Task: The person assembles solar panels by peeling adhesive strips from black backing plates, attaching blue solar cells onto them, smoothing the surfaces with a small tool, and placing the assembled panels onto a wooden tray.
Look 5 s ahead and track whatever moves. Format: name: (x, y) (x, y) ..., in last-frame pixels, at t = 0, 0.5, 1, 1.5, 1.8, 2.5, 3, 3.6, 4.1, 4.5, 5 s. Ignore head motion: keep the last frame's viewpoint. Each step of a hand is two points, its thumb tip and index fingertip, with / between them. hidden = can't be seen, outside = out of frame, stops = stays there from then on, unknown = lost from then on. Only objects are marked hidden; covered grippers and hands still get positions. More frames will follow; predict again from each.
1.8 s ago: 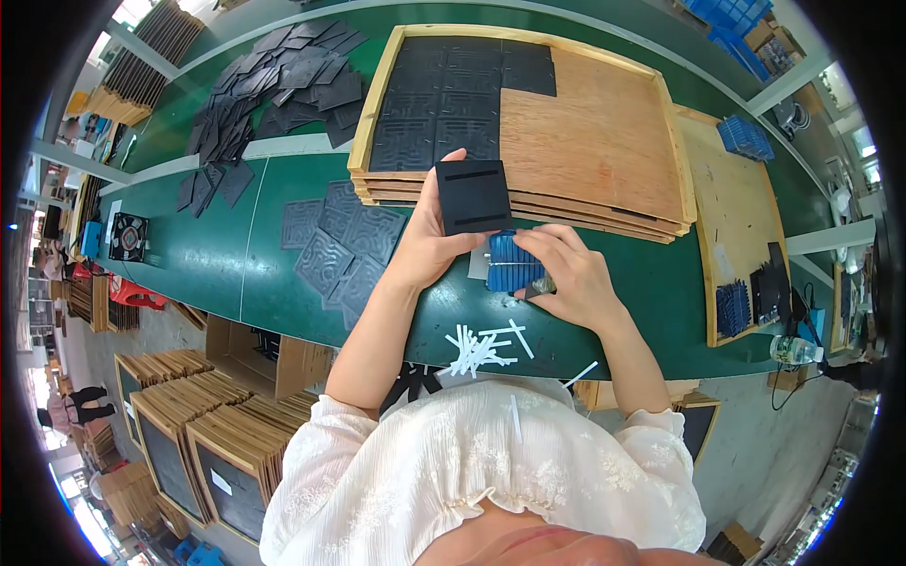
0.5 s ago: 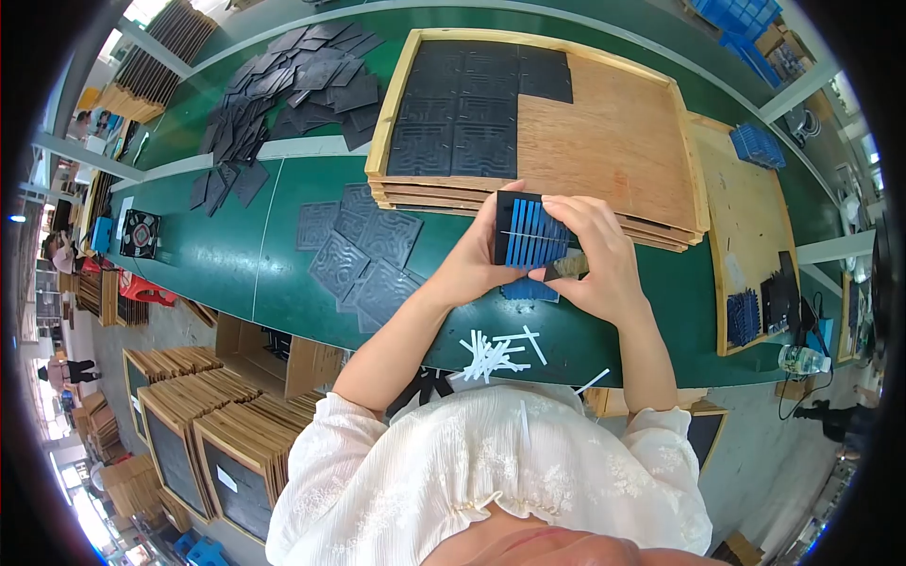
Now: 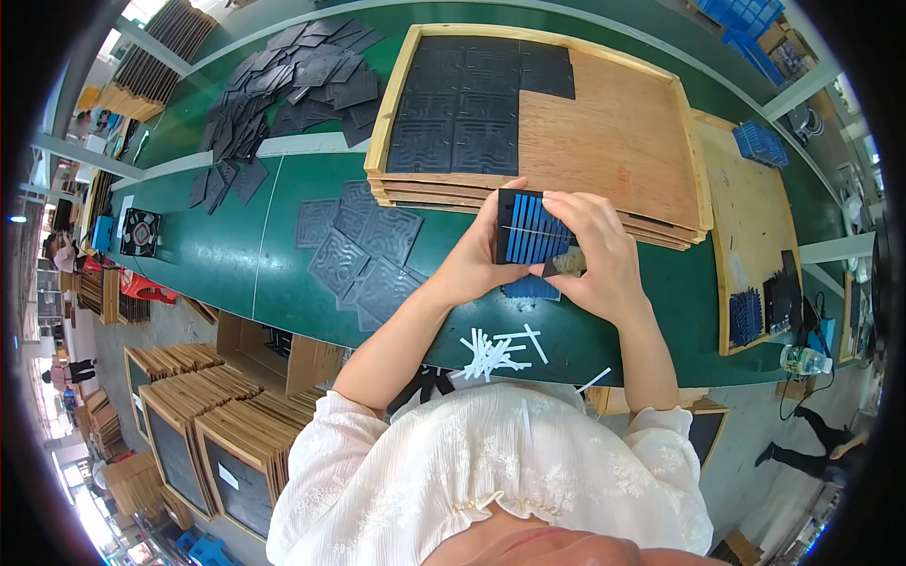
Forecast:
small flat olive-green smoothing tool: (566, 262) (564, 262) (569, 261) (569, 261) (570, 261) (567, 259) (589, 251) (580, 235) (587, 234) (574, 250) (561, 252)
left hand: (535, 274)/(525, 179) (535, 273)/(525, 180) (541, 274)/(529, 183) (541, 276)/(530, 184) (538, 275)/(527, 183) (514, 230)/(526, 186) (510, 222)/(524, 181) (512, 227)/(523, 181) (512, 225)/(522, 182) (521, 236)/(517, 175) (526, 246)/(513, 178)
right hand: (542, 268)/(547, 204) (542, 270)/(544, 205) (537, 270)/(547, 202) (540, 269)/(547, 200) (540, 269)/(547, 200) (548, 270)/(547, 200) (557, 262)/(570, 189) (557, 233)/(579, 180) (561, 227)/(579, 183) (541, 248)/(570, 186) (530, 250)/(566, 185)

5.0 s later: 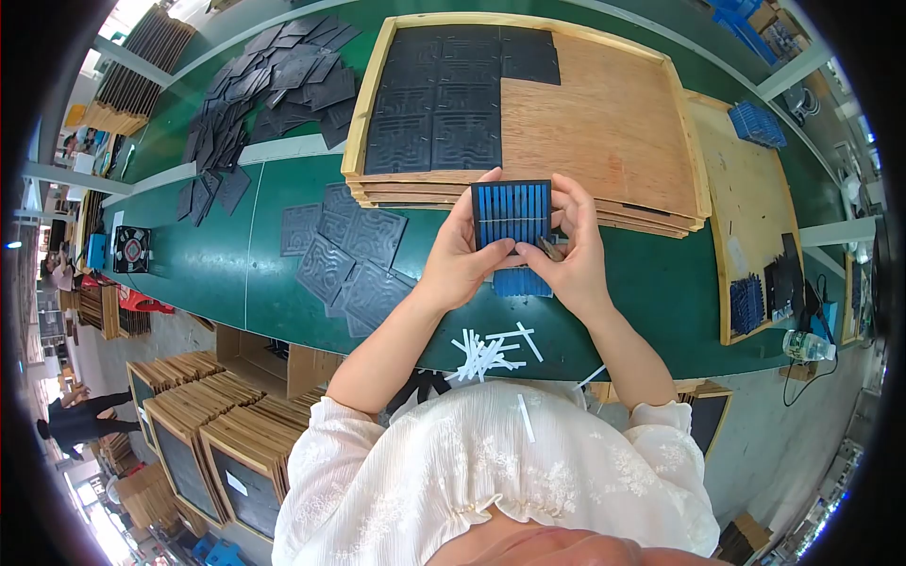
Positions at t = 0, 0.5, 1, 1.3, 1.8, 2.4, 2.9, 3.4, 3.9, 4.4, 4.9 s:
small flat olive-green smoothing tool: (551, 249) (548, 251) (562, 235) (565, 236) (554, 247) (553, 249) (566, 243) (569, 238) stops
left hand: (512, 245)/(496, 173) (513, 246)/(499, 174) (509, 243)/(495, 172) (512, 246)/(498, 173) (511, 242)/(496, 174) (515, 247)/(500, 176) (506, 243)/(509, 178) (512, 246)/(516, 180) (509, 241)/(509, 175) stops
right hand: (517, 248)/(553, 178) (520, 250)/(552, 177) (538, 232)/(558, 174) (539, 231)/(556, 177) (518, 250)/(549, 180) (519, 251)/(549, 181) (519, 251)/(564, 172) (517, 253)/(563, 173) (528, 248)/(561, 173) stops

